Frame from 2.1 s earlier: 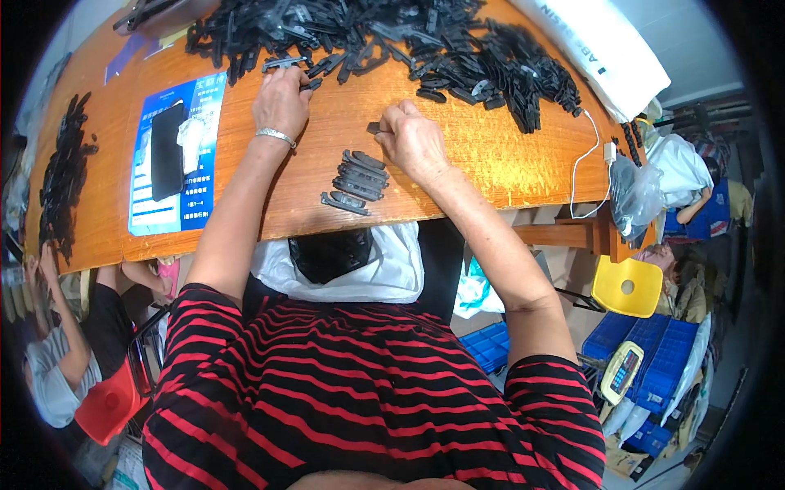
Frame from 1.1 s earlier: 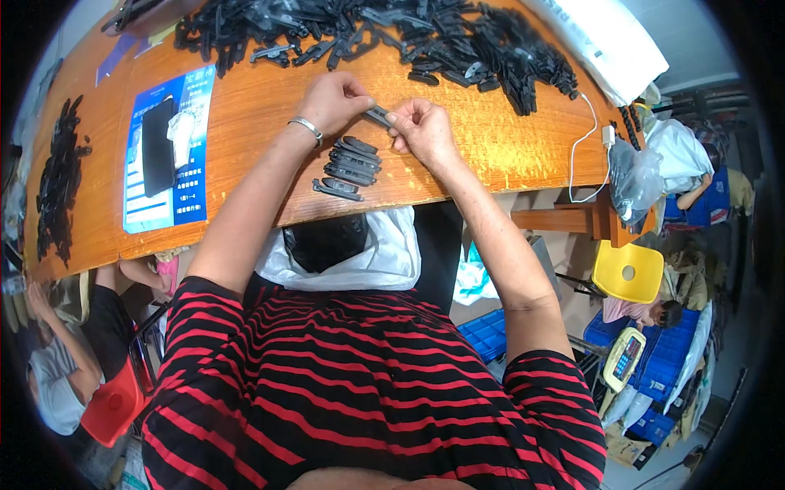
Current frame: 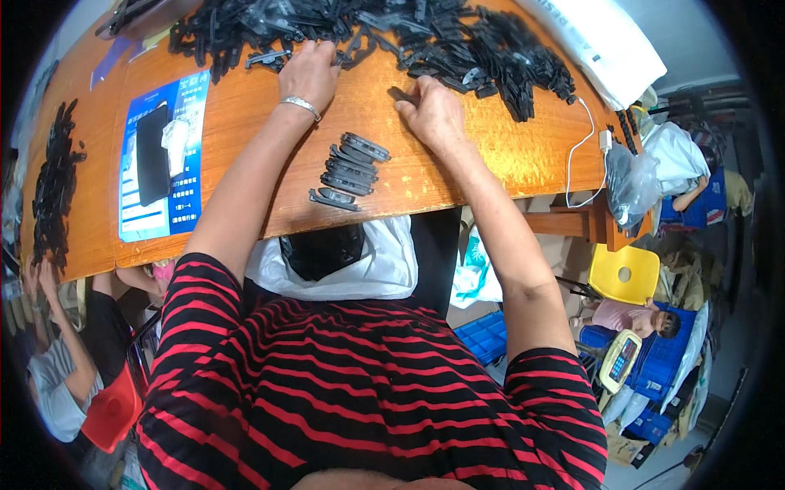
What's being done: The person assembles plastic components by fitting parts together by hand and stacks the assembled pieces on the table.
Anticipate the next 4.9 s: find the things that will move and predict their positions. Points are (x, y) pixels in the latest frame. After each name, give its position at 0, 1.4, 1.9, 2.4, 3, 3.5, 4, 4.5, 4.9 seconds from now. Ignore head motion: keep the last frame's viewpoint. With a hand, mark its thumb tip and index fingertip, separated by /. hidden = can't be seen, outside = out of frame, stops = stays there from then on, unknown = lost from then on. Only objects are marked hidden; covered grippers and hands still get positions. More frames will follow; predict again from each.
long black plastic base: (336, 59) (387, 111) (384, 117) (377, 137) stops
short black plastic cover: (402, 97) (383, 121) (383, 120) hidden hidden hidden hidden hidden hidden
long black plastic base: hidden hidden hidden hidden (366, 66) (368, 84) (385, 92) (388, 104) (383, 108)
short black plastic cover: hidden hidden hidden hidden (404, 107) (388, 109) stops
left hand: (337, 67)/(330, 59) (375, 108)/(371, 98) (369, 110)/(357, 110) (362, 98)/(354, 93) (353, 74)/(344, 70) (351, 93)/(342, 94) (364, 99)/(361, 98) (378, 97)/(370, 96) (374, 99)/(359, 97)
right hand: (401, 106)/(416, 95) (398, 112)/(401, 119) (391, 113)/(401, 120) (400, 115)/(410, 120) (406, 95)/(413, 91) (401, 117)/(398, 106) (398, 100)/(410, 83) (395, 99)/(403, 110) (386, 107)/(405, 114)

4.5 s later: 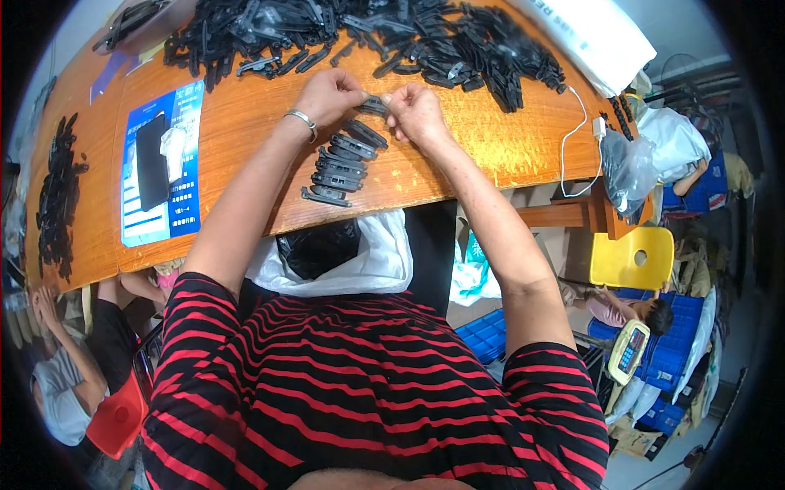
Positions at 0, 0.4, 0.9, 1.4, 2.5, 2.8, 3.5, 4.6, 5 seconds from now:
long black plastic base: (374, 102) (371, 106) (367, 125) (367, 125) hidden hidden hidden hidden hidden
long black plastic base: hidden hidden (346, 52) (353, 63) (367, 102) (370, 121) (370, 121) (370, 121) hidden
short black plastic cover: hidden hidden (384, 71) (364, 100) (367, 106) hidden hidden hidden hidden
long black plastic base: hidden hidden hidden hidden hidden (320, 53) (346, 65) (378, 91) (375, 111)
short black plastic cover: hidden hidden hidden hidden hidden (407, 71) (368, 95) (376, 97) hidden
left hand: (366, 96)/(358, 95) (362, 98)/(348, 97) (345, 61)/(332, 54) (334, 72)/(328, 71) (354, 97)/(343, 97) (324, 68)/(317, 59) (344, 67)/(344, 62) (367, 86)/(357, 86) (364, 90)/(359, 86)
right hand: (382, 97)/(390, 107) (374, 105)/(393, 111) (397, 69)/(393, 61) (370, 93)/(382, 83) (373, 99)/(385, 106) (395, 84)/(405, 87) (374, 91)/(379, 88) (386, 90)/(393, 98) (393, 101)/(404, 106)

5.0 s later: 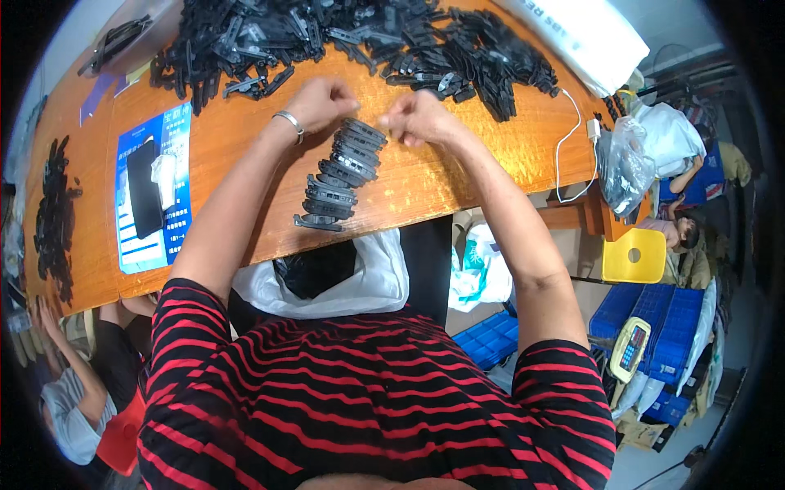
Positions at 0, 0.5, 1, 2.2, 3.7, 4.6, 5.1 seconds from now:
long black plastic base: hidden (369, 70) (376, 65) (376, 108) (368, 124) stops
long black plastic base: hidden hidden hidden hidden (383, 53) (378, 93) (380, 101)
left hand: (354, 107)/(348, 103) (359, 67)/(362, 59) (385, 70)/(372, 58) (356, 99)/(352, 97) (377, 57)/(379, 49) (370, 86)/(366, 84) (372, 91)/(362, 90)
right hand: (383, 118)/(395, 122) (385, 106)/(393, 95) (372, 89)/(384, 71) (381, 108)/(395, 116) (395, 103)/(400, 92) (390, 95)/(391, 100) (390, 101)/(398, 106)

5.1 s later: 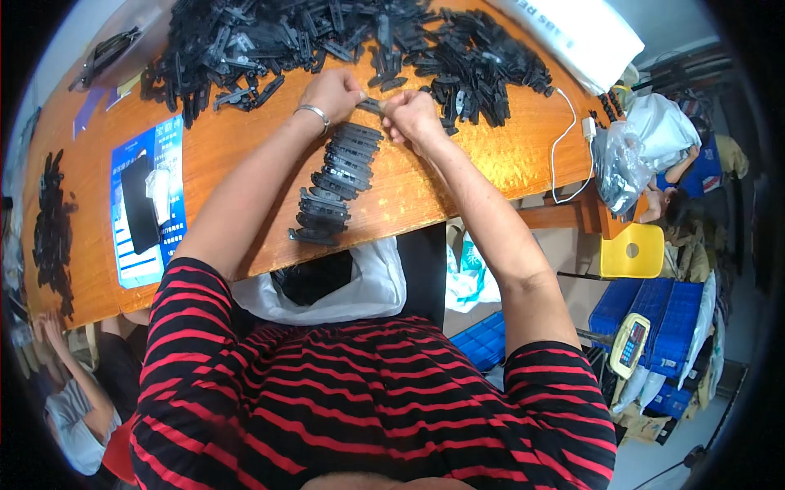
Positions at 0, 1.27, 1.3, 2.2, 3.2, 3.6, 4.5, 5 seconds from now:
row of assembled black plastic pieces: (336, 184) (336, 184) (336, 184) (336, 184) (320, 230) hidden hidden hidden
long black plastic base: (370, 105) (362, 119) (362, 119) (362, 119) hidden hidden hidden hidden
long black plastic base: hidden (346, 74) (345, 74) (369, 95) (344, 155) hidden hidden hidden
left hand: (362, 95)/(352, 94) (338, 78)/(339, 64) (337, 79)/(338, 65) (363, 85)/(356, 84) (329, 146)/(322, 143) (307, 231)/(302, 231) (387, 69)/(387, 56) (377, 62)/(379, 54)
right hand: (381, 105)/(388, 109) (393, 101)/(388, 85) (391, 102)/(385, 86) (377, 93)/(383, 101) (355, 153)/(361, 152) (339, 262)/(342, 255) (403, 78)/(406, 63) (390, 69)/(395, 57)

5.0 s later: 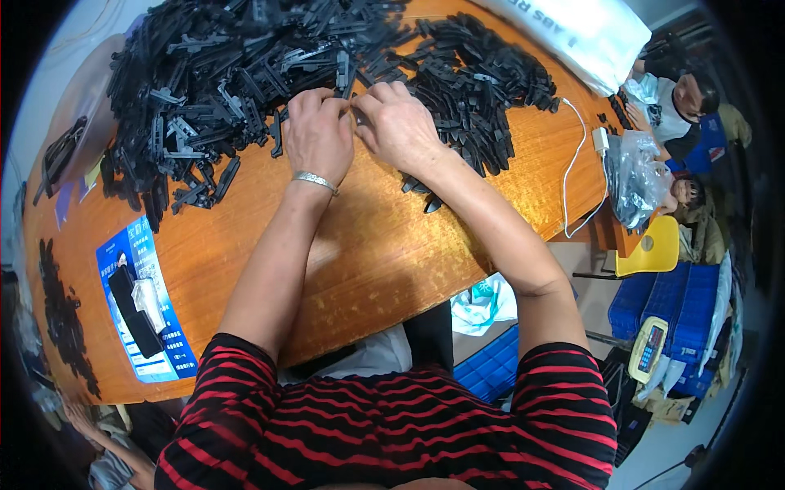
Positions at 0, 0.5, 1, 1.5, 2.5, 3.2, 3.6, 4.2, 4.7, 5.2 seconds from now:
heap of short black plastic covers: (476, 93) (471, 98) (465, 105) (459, 121) (458, 138) (457, 143) (453, 147) (450, 153) (458, 147) (452, 134)
left hand: (345, 117)/(345, 106) (345, 118)/(344, 106) (342, 121)/(342, 109) (342, 123)/(341, 108) (340, 126)/(340, 111) (342, 123)/(342, 109) (342, 124)/(343, 111) (334, 117)/(335, 106) (395, 146)/(389, 113) (414, 170)/(412, 125)
right hand: (362, 125)/(365, 108) (392, 79)/(394, 66) (398, 101)/(400, 92) (407, 112)/(419, 107) (417, 47)/(421, 24) (437, 73)/(437, 59) (444, 113)/(444, 99) (445, 112)/(449, 96) (500, 158)/(521, 142) (468, 161)/(496, 144)

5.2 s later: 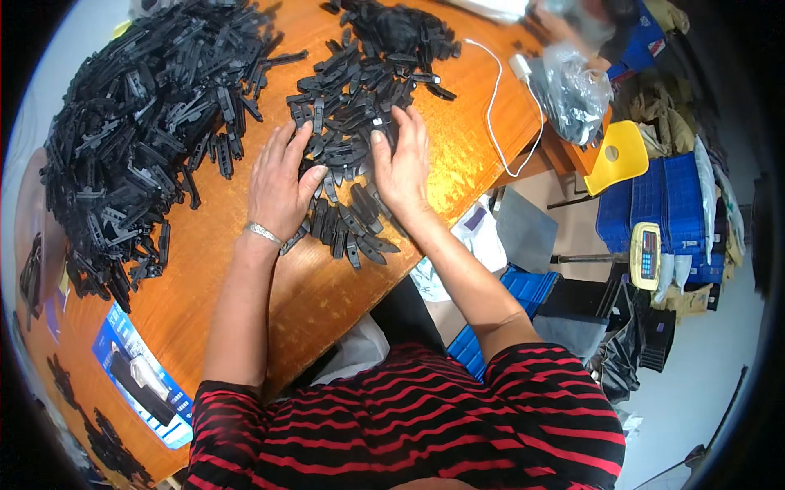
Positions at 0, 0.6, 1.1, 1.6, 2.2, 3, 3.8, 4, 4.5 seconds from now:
heap of short black plastic covers: (358, 116) (352, 144) (359, 113) (339, 111) (343, 125) (352, 123) (330, 158) (311, 158) (298, 166)
left hand: (322, 167)/(306, 125) (307, 151)/(300, 121) (324, 158)/(316, 124) outside (385, 13)/(369, 12) (342, 68)/(344, 45) (166, 341)/(149, 324) (166, 294)/(137, 277) (174, 273)/(157, 257)
right hand: (376, 137)/(402, 110) (396, 190)/(414, 158) (318, 229)/(342, 172) (429, 9)/(435, 0) (380, 28)/(383, 19) (402, 45)/(410, 30) (361, 253)/(360, 201) (318, 266)/(317, 210) (249, 263)/(240, 216)

